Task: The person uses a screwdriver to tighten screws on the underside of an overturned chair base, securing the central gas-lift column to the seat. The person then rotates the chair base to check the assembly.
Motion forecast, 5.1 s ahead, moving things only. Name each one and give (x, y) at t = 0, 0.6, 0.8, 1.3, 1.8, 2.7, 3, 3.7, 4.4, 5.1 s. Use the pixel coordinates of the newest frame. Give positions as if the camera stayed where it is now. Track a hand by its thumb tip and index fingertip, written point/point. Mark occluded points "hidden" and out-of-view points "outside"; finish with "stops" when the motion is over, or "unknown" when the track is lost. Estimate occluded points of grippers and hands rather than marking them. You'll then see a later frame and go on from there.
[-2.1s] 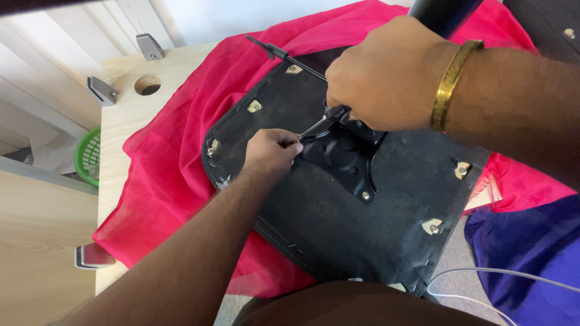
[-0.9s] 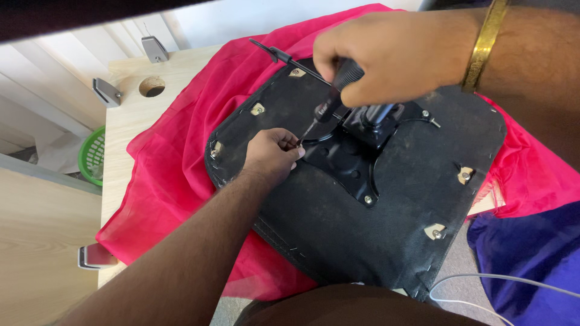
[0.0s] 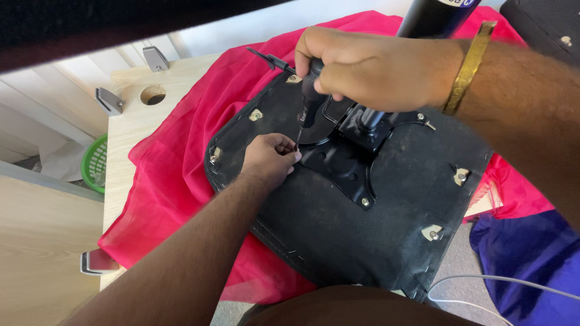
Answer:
black-handled screwdriver: (309, 104) (300, 98) (300, 94) (298, 97) (304, 92) (299, 97) (300, 100) (297, 101) (305, 95) (313, 99)
right hand: (319, 87)/(302, 80) (312, 41)/(289, 62) (311, 40)/(285, 41) (294, 48)/(285, 57) (299, 41)/(299, 52) (303, 54)/(291, 64) (296, 64)/(285, 72) (296, 67)/(276, 54) (320, 39)/(297, 60) (310, 67)/(313, 62)

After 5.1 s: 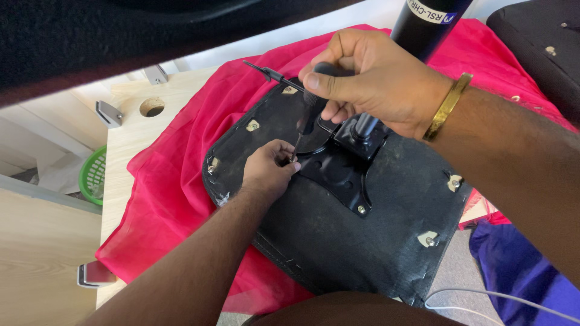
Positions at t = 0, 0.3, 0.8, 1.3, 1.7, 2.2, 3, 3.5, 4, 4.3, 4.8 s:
black-handled screwdriver: (311, 110) (300, 108) (301, 118) (321, 113) (336, 114) (341, 117) (338, 121) (329, 117) (329, 121) (326, 118) (318, 119)
left hand: (298, 166)/(293, 153) (298, 165)/(293, 153) (295, 166)/(293, 153) (296, 168)/(289, 151) (294, 159)/(297, 149) (288, 152)/(290, 146) (293, 157)/(291, 154) (294, 161)/(288, 148) stops
right hand: (308, 80)/(310, 76) (313, 95)/(291, 72) (303, 109)/(291, 94) (332, 95)/(327, 77) (342, 107)/(339, 89) (344, 114)/(341, 92) (345, 120)/(337, 97) (347, 116)/(340, 95) (337, 111)/(337, 84) (337, 109)/(340, 83) (321, 107)/(323, 84)

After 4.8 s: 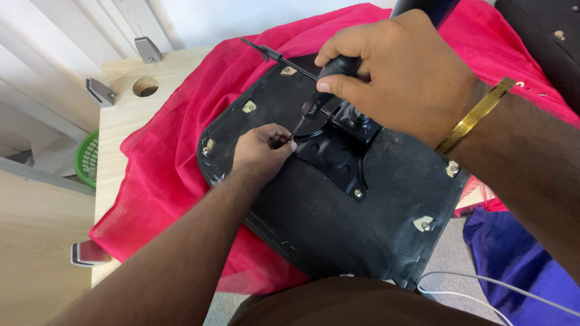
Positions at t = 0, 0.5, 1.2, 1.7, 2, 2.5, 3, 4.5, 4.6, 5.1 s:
black-handled screwdriver: (319, 100) (317, 97) (315, 96) (308, 90) (309, 89) (308, 92) (308, 87) (340, 132) (341, 151) (349, 161)
black office chair with gas-lift column: (342, 156) (342, 156) (342, 156) (342, 156) (342, 156) (342, 156) (342, 156) (342, 156) (342, 156) (352, 148)
left hand: (294, 147)/(290, 141) (294, 141)/(291, 139) (296, 143)/(290, 138) (295, 143)/(290, 137) (297, 147)/(288, 143) (299, 149)/(290, 141) (299, 149)/(292, 143) (296, 147)/(295, 142) (291, 145)/(295, 141) (286, 159)/(295, 154)
right hand: (322, 87)/(325, 61) (325, 84)/(327, 65) (323, 72)/(320, 62) (310, 59)/(302, 45) (322, 33)/(303, 54) (314, 38)/(307, 50) (321, 40)/(301, 43) (369, 141)/(353, 109) (377, 173)/(362, 142) (385, 177)/(369, 150)

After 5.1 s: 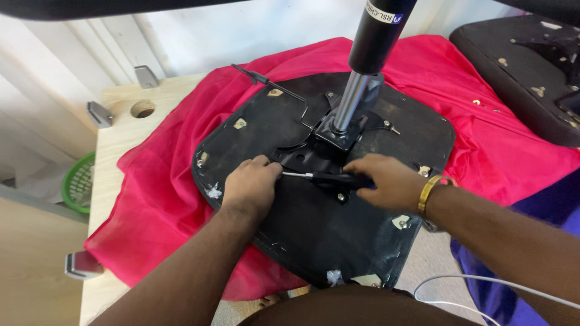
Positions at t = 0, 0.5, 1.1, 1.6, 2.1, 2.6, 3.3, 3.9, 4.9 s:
black-handled screwdriver: (326, 178) (335, 178) (341, 180) (311, 185) (292, 189) (272, 199) (278, 204) (298, 200) (388, 135)
black office chair with gas-lift column: (326, 165) (334, 165) (337, 164) (318, 164) (298, 168) stops
left hand: (269, 178)/(278, 174) (276, 187)/(282, 182) (284, 193)/(288, 190) (268, 193)/(268, 187) (258, 193)/(252, 189) (239, 203)/(233, 198) (250, 213)/(238, 201) (269, 231)/(263, 234) (363, 141)/(358, 142)
right hand: (359, 192)/(344, 169) (365, 190)/(356, 170) (385, 193)/(373, 159) (429, 201)/(406, 173) (461, 171)/(450, 143) (464, 141)/(460, 127) (462, 121)/(448, 110) (445, 116)/(446, 119) (458, 210)/(461, 193)

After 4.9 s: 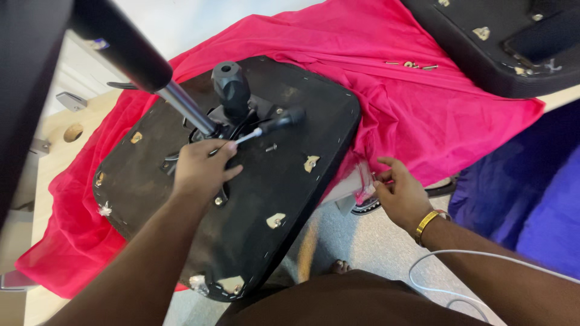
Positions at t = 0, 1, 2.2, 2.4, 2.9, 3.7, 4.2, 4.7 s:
black-handled screwdriver: (265, 129) (221, 198) (86, 273) (109, 210) (142, 202) (145, 198) (147, 198) (150, 195)
black office chair with gas-lift column: (217, 170) (217, 170) (217, 170) (204, 198) (198, 202) (156, 213) (108, 228) (108, 228)
small silver screw: hidden (291, 207) (166, 219) (167, 211) (153, 203) (150, 201) (151, 203) hidden
left hand: (234, 144)/(237, 145) (177, 171)/(185, 175) (110, 222)/(108, 224) (122, 216)/(122, 213) (145, 210)/(156, 200) (149, 206)/(162, 197) (151, 207)/(165, 198) (155, 206)/(159, 190)
right hand: (376, 183)/(380, 163) (291, 213)/(291, 206) (170, 226)/(175, 218) (167, 219)/(174, 214) (153, 203)/(161, 194) (152, 202)/(153, 198) (154, 203)/(157, 199) (148, 207)/(150, 200)

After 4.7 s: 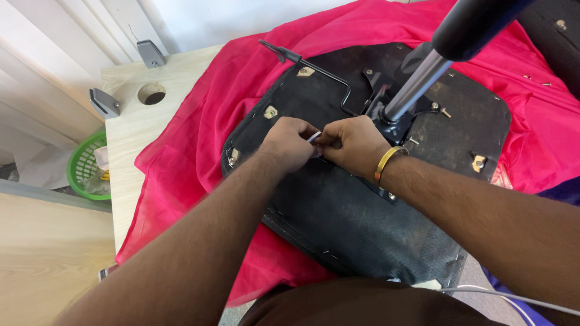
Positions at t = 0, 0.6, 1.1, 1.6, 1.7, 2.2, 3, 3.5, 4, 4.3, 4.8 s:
black-handled screwdriver: (312, 139) (318, 140) (331, 143) (330, 143) (310, 181) (391, 157) (390, 126) (369, 116) (358, 114) (358, 116) (382, 108)
right hand: (319, 150)/(318, 143) (323, 179)/(322, 190) (253, 234)/(238, 224) (269, 213)/(277, 215) (279, 226)/(287, 211) (407, 186)/(420, 156) (414, 139)/(415, 112) (411, 95)/(381, 77) (366, 89)/(354, 79) (370, 116)/(362, 83) (405, 123)/(392, 100)

